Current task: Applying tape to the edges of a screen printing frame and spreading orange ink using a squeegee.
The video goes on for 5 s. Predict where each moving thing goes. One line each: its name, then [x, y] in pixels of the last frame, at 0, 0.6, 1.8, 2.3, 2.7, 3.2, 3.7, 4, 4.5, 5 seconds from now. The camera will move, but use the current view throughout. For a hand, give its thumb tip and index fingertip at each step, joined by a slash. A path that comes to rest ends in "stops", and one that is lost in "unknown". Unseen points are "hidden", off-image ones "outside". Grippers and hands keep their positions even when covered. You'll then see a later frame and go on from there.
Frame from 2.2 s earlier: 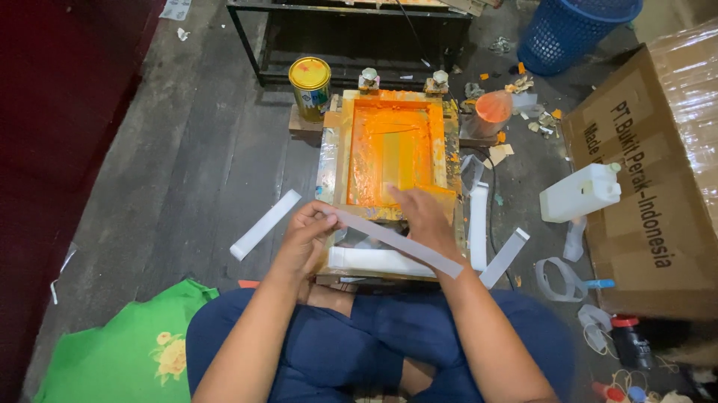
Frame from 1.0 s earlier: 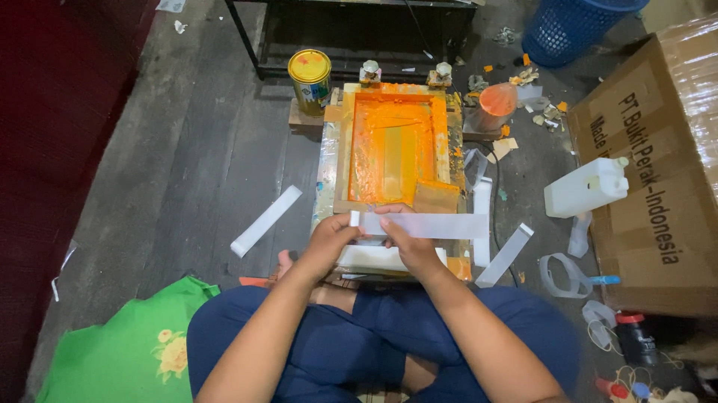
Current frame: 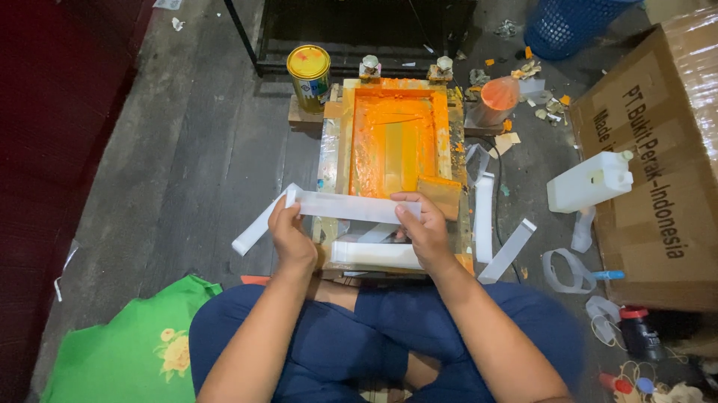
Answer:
translucent white plastic strip: [355, 207] [351, 201] [348, 201] [356, 192] [343, 205] [335, 220] [333, 224] [334, 225] [343, 225] [365, 218]
left hand: [298, 207]/[302, 203] [294, 199]/[294, 201] [292, 200]/[289, 215] [304, 191]/[312, 187] [345, 209]/[349, 182] [371, 223]/[377, 206] [376, 225]/[382, 221] [372, 222]/[379, 221] [370, 221]/[377, 216] [367, 218]/[375, 209]
right hand: [397, 205]/[394, 195] [410, 201]/[400, 189] [412, 200]/[404, 187] [421, 198]/[410, 183] [406, 209]/[395, 194] [384, 224]/[389, 221] [379, 233]/[387, 235] [385, 233]/[393, 233] [399, 224]/[407, 226] [425, 207]/[432, 212]

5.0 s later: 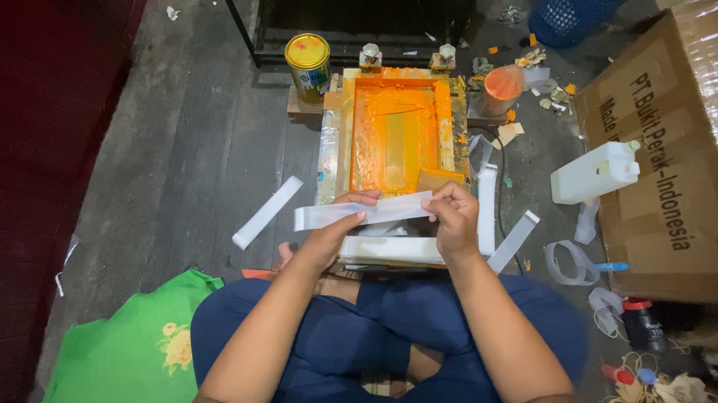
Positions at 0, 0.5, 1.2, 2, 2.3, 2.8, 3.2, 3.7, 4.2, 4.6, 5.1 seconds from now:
translucent white plastic strip: [365, 210] [380, 204] [391, 189] [386, 182] [386, 186] [389, 187] [393, 187] [396, 188] [418, 205] [425, 216] [421, 216]
left hand: [367, 211]/[375, 201] [364, 208]/[372, 198] [345, 195]/[344, 180] [334, 193]/[329, 190] [336, 192]/[331, 191] [336, 196]/[334, 183] [320, 198]/[334, 176] [342, 199]/[336, 177] [360, 212]/[360, 194] [373, 231]/[378, 210] [371, 223]/[376, 209]
right hand: [425, 199]/[433, 204] [440, 192]/[447, 196] [451, 182]/[453, 179] [450, 178]/[451, 171] [451, 181]/[453, 178] [460, 185]/[457, 185] [446, 183]/[465, 174] [446, 184]/[450, 167] [405, 205]/[402, 188] [384, 218]/[379, 204] [386, 217]/[380, 205]

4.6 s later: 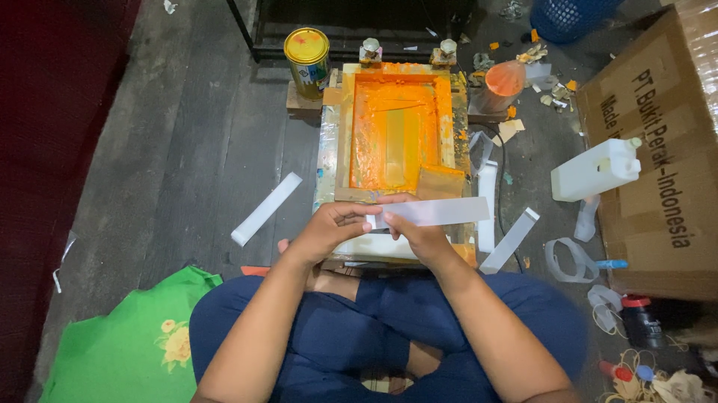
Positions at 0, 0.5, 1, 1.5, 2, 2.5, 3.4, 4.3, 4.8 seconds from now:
translucent white plastic strip: [426, 213] [422, 213] [409, 214] [388, 213] [361, 206] [355, 196] [359, 188] stops
left hand: [374, 227]/[379, 206] [372, 219]/[377, 205] [355, 193]/[351, 208] [332, 183]/[327, 207] [300, 179]/[301, 203] [298, 173]/[299, 190] [313, 179]/[296, 163] [312, 176]/[301, 173] [310, 174]/[305, 171]
right hand: [385, 214]/[380, 200] [387, 214]/[381, 202] [388, 212]/[382, 199] [389, 211]/[384, 198] [396, 206]/[392, 193] [410, 195]/[401, 183] [419, 189]/[418, 178] [422, 187]/[421, 176] [428, 185]/[424, 175]

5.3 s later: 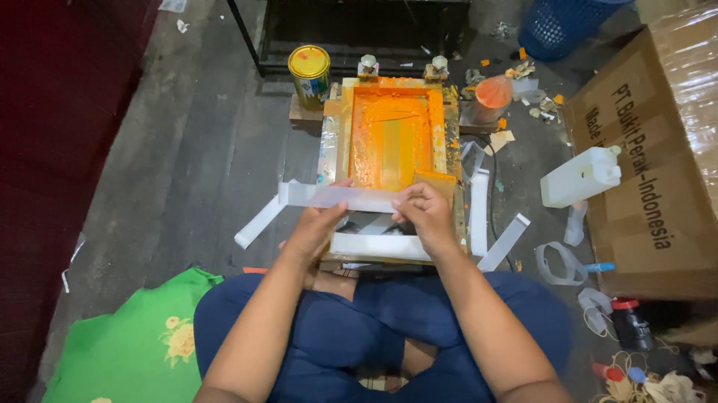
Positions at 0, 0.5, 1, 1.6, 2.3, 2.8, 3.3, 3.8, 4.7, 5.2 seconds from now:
translucent white plastic strip: [341, 198] [322, 228] [335, 238] [365, 235] [284, 238] [254, 212] [257, 211] [259, 210] stops
left hand: [352, 202]/[349, 182] [364, 233]/[370, 215] [351, 238]/[356, 223] [322, 227]/[326, 223] [256, 231]/[254, 224] [234, 232]/[238, 226] [238, 233]/[234, 225] [239, 239]/[233, 230] [237, 238]/[236, 238] [240, 236]/[234, 229]
right hand: [396, 201]/[400, 193] [378, 238]/[382, 238] [391, 240]/[393, 240] [417, 231]/[422, 230] [324, 250]/[326, 245] [283, 186]/[274, 177] [279, 189]/[274, 180] [282, 199]/[280, 178] [287, 203]/[284, 185] [286, 202]/[283, 184]

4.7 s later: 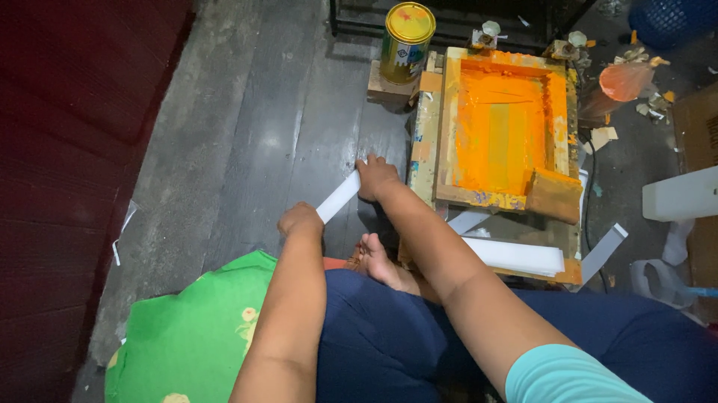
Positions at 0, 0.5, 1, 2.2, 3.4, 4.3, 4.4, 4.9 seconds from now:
translucent white plastic strip: [339, 196] [340, 195] [339, 196] [359, 220] stops
left hand: [307, 221]/[304, 220] [313, 220]/[304, 210] [314, 221]/[303, 212] [383, 193]/[346, 167] [459, 284]/[446, 228] [468, 287]/[459, 230] [477, 283]/[465, 223] [459, 272]/[462, 233]
right hand: [365, 187]/[360, 165] [365, 186]/[359, 165] [365, 187]/[360, 166] [449, 221]/[447, 189] [572, 298]/[579, 253] [574, 295]/[582, 247] [576, 290]/[591, 240] [556, 287]/[555, 247]

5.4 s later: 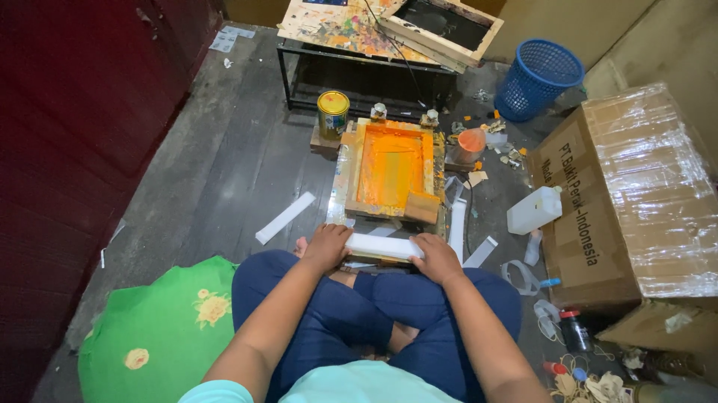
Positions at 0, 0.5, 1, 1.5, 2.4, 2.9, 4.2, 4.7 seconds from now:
translucent white plastic strip: [384, 245] [384, 245] [384, 245] [384, 245] [386, 241] [387, 240] [394, 226] [397, 243]
left hand: [350, 250]/[352, 231] [349, 249]/[351, 233] [354, 249]/[351, 233] [354, 247]/[351, 233] [355, 242]/[353, 226] [353, 243]/[354, 227] [350, 229]/[348, 209] [360, 241]/[358, 222]
right hand: [411, 257]/[411, 239] [412, 257]/[413, 238] [413, 256]/[413, 238] [413, 255]/[413, 237] [415, 251]/[415, 233] [416, 254]/[417, 234] [415, 234]/[420, 212] [380, 244]/[377, 231]

